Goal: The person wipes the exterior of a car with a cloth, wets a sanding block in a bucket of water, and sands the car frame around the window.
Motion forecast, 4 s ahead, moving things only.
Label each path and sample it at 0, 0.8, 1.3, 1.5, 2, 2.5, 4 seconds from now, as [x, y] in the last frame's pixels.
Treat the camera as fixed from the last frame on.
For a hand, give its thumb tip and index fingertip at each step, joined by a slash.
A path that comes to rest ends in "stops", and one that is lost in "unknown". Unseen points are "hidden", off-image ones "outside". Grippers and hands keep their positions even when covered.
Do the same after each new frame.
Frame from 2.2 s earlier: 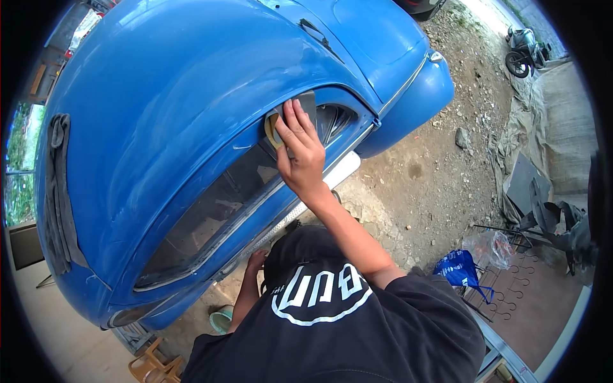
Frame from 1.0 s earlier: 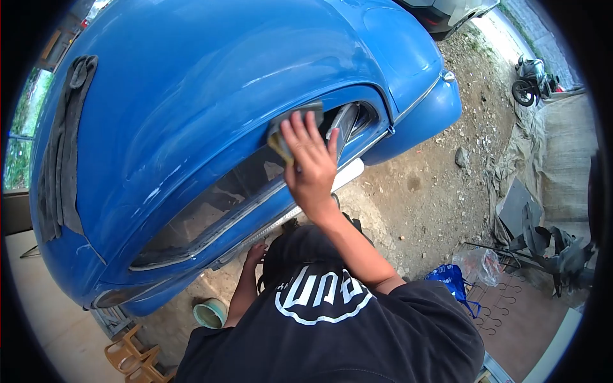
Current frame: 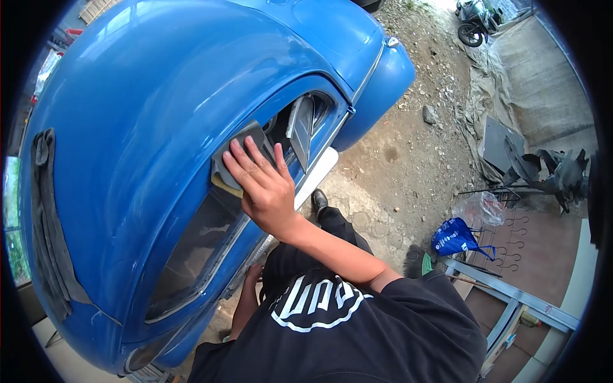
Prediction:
yellow sanding block wrapped in grey sandpaper: [241, 159] [346, 97] [327, 90] [312, 91] [337, 93] stops
left hand: [263, 263]/[265, 263] [268, 254]/[270, 255] [272, 248]/[275, 247] [280, 249]/[283, 248] [271, 247]/[274, 249] [276, 246]/[277, 247] [289, 247]/[290, 249]
right hand: [250, 177]/[230, 147] [357, 97]/[353, 97] [321, 108]/[323, 82] [316, 111]/[314, 82] [327, 106]/[332, 84] [332, 107]/[337, 94] [336, 104]/[340, 92]

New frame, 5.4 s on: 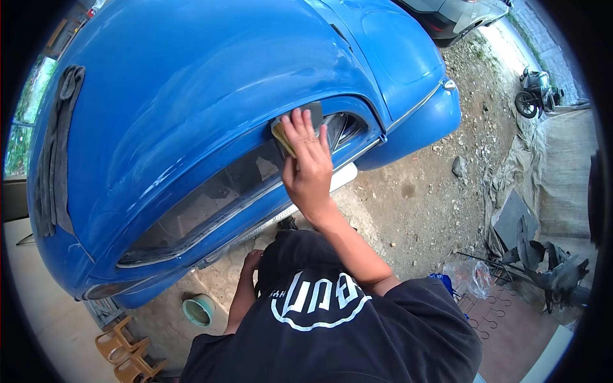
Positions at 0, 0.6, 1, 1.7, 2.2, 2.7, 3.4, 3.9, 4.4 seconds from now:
yellow sanding block wrapped in grey sandpaper: [296, 127] [206, 181] [197, 187] [177, 203] [154, 219] [121, 256] [114, 265] [113, 273] [120, 283]
left hand: [262, 250]/[264, 251] [254, 261]/[255, 261] [246, 262]/[246, 263] [255, 293]/[258, 293] [230, 293]/[233, 293] [196, 299]/[198, 298] [208, 311]/[210, 311] [196, 308]/[199, 306] [182, 299]/[186, 297]
right hand: [294, 153]/[286, 117] [210, 204]/[193, 172] [212, 205]/[188, 177] [193, 216]/[168, 193] [161, 230]/[143, 216] [129, 259]/[110, 251] [122, 275]/[104, 268] [118, 279]/[111, 267] [116, 284]/[121, 278]

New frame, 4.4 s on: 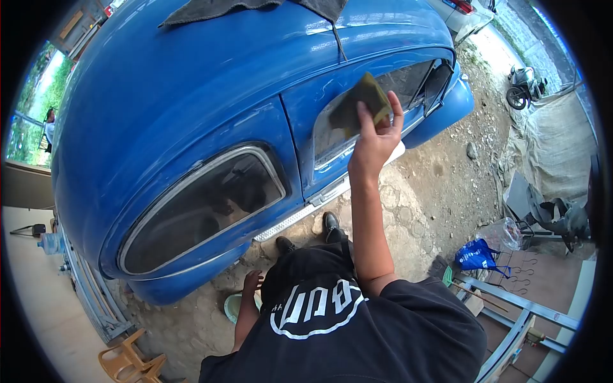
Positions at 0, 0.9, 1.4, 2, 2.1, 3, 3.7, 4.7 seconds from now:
yellow sanding block wrapped in grey sandpaper: [362, 104] [306, 105] [302, 144] [298, 131] [297, 143] [273, 127] [282, 140] [333, 93]
left hand: [260, 270]/[262, 270] [273, 274]/[274, 272] [273, 271]/[272, 270] [276, 269]/[276, 268] [278, 273]/[277, 270] [270, 282]/[270, 277] [251, 267]/[252, 268] [255, 265]/[254, 265]
right hand: [356, 104]/[380, 90] [307, 122]/[289, 108] [303, 149]/[289, 137] [300, 137]/[282, 126] [299, 145]/[282, 133] [277, 142]/[256, 129] [286, 151]/[266, 133] [321, 115]/[321, 83]

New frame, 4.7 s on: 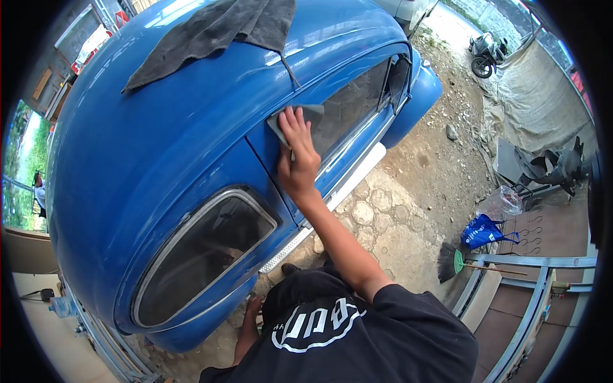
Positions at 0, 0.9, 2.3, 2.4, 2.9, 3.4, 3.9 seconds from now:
yellow sanding block wrapped in grey sandpaper: [294, 123] [329, 94] [374, 68] [397, 53] [404, 54] [405, 52] [418, 48]
left hand: [264, 296]/[264, 296] [282, 279]/[282, 281] [301, 266]/[300, 268] [303, 262]/[302, 265] [352, 195]/[350, 199] [358, 227]/[355, 228] [345, 194]/[344, 198]
right hand: [288, 145]/[280, 117] [332, 104]/[323, 94] [381, 71]/[374, 57] [392, 64]/[388, 51] [405, 61]/[401, 52] [412, 62]/[406, 50] [421, 60]/[420, 47]

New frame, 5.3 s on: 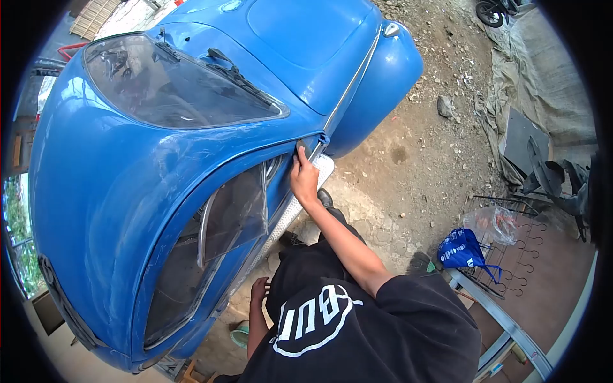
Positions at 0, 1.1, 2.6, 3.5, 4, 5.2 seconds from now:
yellow sanding block wrapped in grey sandpaper: [300, 146] [286, 149] [216, 191] [206, 199] [219, 188] [148, 301]
left hand: [265, 278]/[268, 277] [260, 274]/[263, 272] [257, 282]/[262, 281] [258, 283]/[262, 280] [260, 264]/[262, 265] [263, 313]/[265, 311]
right hand: [297, 157]/[300, 147] [277, 162]/[283, 146] [223, 212]/[220, 187] [212, 216]/[204, 190] [231, 212]/[207, 192] [163, 306]/[142, 302]

